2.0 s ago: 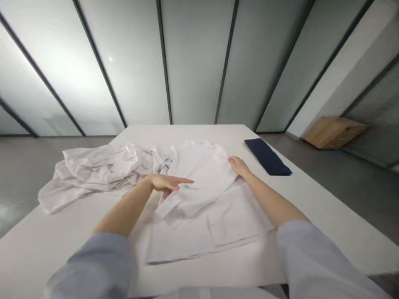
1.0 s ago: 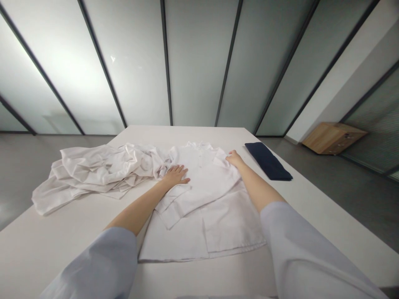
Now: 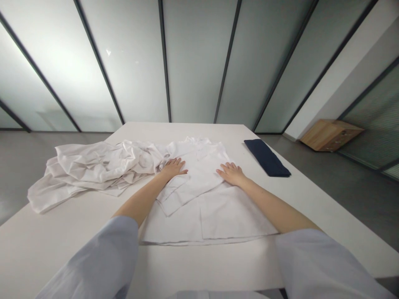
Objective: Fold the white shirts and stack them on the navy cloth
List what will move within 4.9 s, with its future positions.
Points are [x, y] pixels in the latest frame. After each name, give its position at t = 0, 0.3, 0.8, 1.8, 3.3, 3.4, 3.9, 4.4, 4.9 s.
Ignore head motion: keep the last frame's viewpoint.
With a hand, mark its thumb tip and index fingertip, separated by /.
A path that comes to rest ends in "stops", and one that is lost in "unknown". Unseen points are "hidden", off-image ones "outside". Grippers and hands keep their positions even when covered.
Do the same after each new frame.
white long-sleeved shirt: [201, 187] [201, 179] stops
left hand: [186, 172]/[184, 163] [186, 165]/[183, 159] [184, 163]/[183, 169] [182, 176]/[185, 164] [188, 179]/[187, 169] [188, 179]/[187, 169] [186, 178]/[186, 171] [184, 174]/[184, 168] [165, 163]/[162, 155]
right hand: [217, 171]/[220, 165] [215, 166]/[218, 159] [224, 164]/[224, 161] [229, 154]/[229, 153] [211, 170]/[212, 163] [212, 170]/[215, 162] [217, 170]/[218, 164] stops

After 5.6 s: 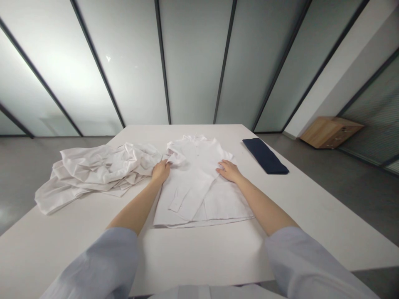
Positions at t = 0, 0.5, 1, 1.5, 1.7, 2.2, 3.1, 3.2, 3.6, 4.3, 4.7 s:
white long-sleeved shirt: [199, 178] [198, 177] [199, 177] [198, 178] [199, 178] [199, 179] [198, 179] [197, 179] [198, 179] [200, 185] [200, 197]
left hand: [168, 164]/[171, 164] [150, 138]/[148, 134] [186, 175]/[190, 166] [185, 176]/[187, 172] [177, 165]/[175, 158] [169, 154]/[168, 152] [160, 155]/[159, 149] [164, 153]/[164, 144] [176, 166]/[177, 160] [180, 173]/[178, 164] [179, 166]/[180, 164]
right hand: [217, 169]/[217, 164] [217, 169]/[218, 163] [199, 169]/[203, 173] [205, 151]/[205, 147] [223, 145]/[221, 147] [227, 152]/[225, 148] [229, 165]/[224, 162] [228, 173]/[224, 171] [230, 177]/[224, 175] [215, 174]/[216, 166] [215, 168]/[217, 166]

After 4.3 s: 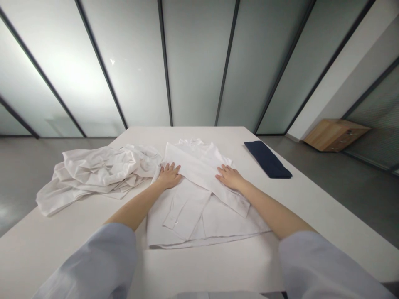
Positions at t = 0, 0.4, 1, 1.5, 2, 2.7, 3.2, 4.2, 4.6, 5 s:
white long-sleeved shirt: [201, 188] [201, 200] [201, 212] [200, 211] [200, 211] [202, 212] [201, 218] stops
left hand: [180, 175]/[179, 166] [180, 168]/[181, 166] [180, 170]/[175, 164] [172, 157]/[172, 155] [176, 158]/[175, 155] [185, 167]/[181, 159] [183, 175]/[180, 166] [182, 160]/[184, 160] [190, 163]/[186, 156] [194, 168]/[187, 160]
right hand: [216, 177]/[217, 169] [215, 171]/[218, 169] [211, 175]/[214, 167] [211, 175]/[214, 167] [211, 175]/[213, 168] [211, 169]/[212, 165] [210, 175]/[212, 167] [214, 160]/[211, 160] [203, 161]/[205, 155] [201, 165]/[205, 159]

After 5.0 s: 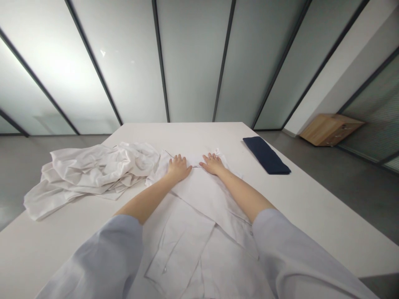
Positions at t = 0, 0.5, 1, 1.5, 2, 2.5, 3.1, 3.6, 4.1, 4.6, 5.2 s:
white long-sleeved shirt: [198, 214] [198, 198] [198, 180] [197, 173] [199, 174] [198, 173] [198, 167] [198, 162] [198, 161] [196, 155] [198, 165]
left hand: [192, 166]/[184, 158] [197, 166]/[190, 157] [195, 166]/[188, 160] [190, 164]/[187, 159] [185, 179]/[182, 169] [181, 175]/[176, 176] [182, 176]/[180, 173] [188, 183]/[184, 171] [188, 185]/[189, 182] [167, 172]/[173, 165] [164, 172]/[171, 168]
right hand: [199, 162]/[203, 156] [198, 169]/[199, 162] [202, 164]/[205, 156] [203, 171]/[206, 164] [209, 177]/[212, 167] [211, 178]/[213, 174] [212, 177]/[213, 175] [209, 179]/[209, 172] [205, 190]/[204, 180] [228, 173]/[219, 167] [239, 172]/[230, 172]

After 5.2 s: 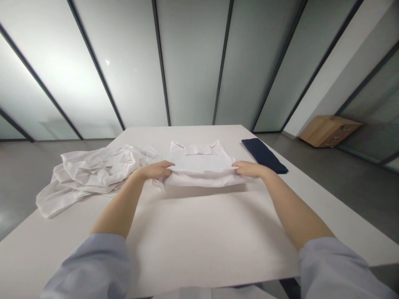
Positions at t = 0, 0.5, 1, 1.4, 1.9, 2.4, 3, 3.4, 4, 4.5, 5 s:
white long-sleeved shirt: [199, 165] [198, 170] [200, 184] [200, 173] [200, 174] [197, 173] [199, 168] [199, 169] [200, 168] [199, 168] [199, 171]
left hand: [167, 172]/[174, 168] [174, 162]/[175, 160] [170, 168]/[171, 168] [168, 153]/[168, 151] [184, 165]/[183, 158] [185, 175]/[178, 163] [193, 176]/[190, 165] [190, 175]/[183, 165] [183, 171]/[178, 162] [186, 171]/[179, 170] [182, 171]/[181, 166]
right hand: [238, 172]/[230, 172] [225, 159]/[222, 158] [232, 166]/[230, 166] [224, 151]/[225, 150] [220, 156]/[220, 153] [215, 164]/[220, 159] [193, 175]/[194, 167] [229, 162]/[233, 159] [201, 174]/[198, 170] [207, 170]/[205, 167] [216, 166]/[220, 165]

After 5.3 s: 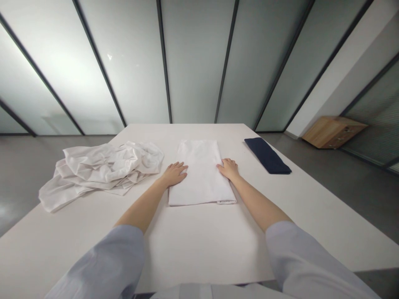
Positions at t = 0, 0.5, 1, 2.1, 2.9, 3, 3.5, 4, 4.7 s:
white long-sleeved shirt: [201, 171] [199, 179] [201, 180] [199, 177] [197, 162] [196, 160] [196, 147] [196, 161] [195, 161]
left hand: [185, 174]/[187, 167] [183, 167]/[172, 164] [186, 168]/[183, 159] [182, 170]/[182, 162] [180, 143]/[178, 144] [180, 138]/[179, 139] [177, 160]/[181, 156] [177, 176]/[183, 168] [176, 164]/[175, 167]
right hand: [218, 165]/[220, 162] [216, 165]/[219, 165] [215, 161]/[215, 161] [217, 167]/[212, 159] [221, 140]/[218, 137] [219, 135]/[217, 134] [221, 159]/[215, 154] [219, 175]/[212, 166] [216, 171]/[213, 169]

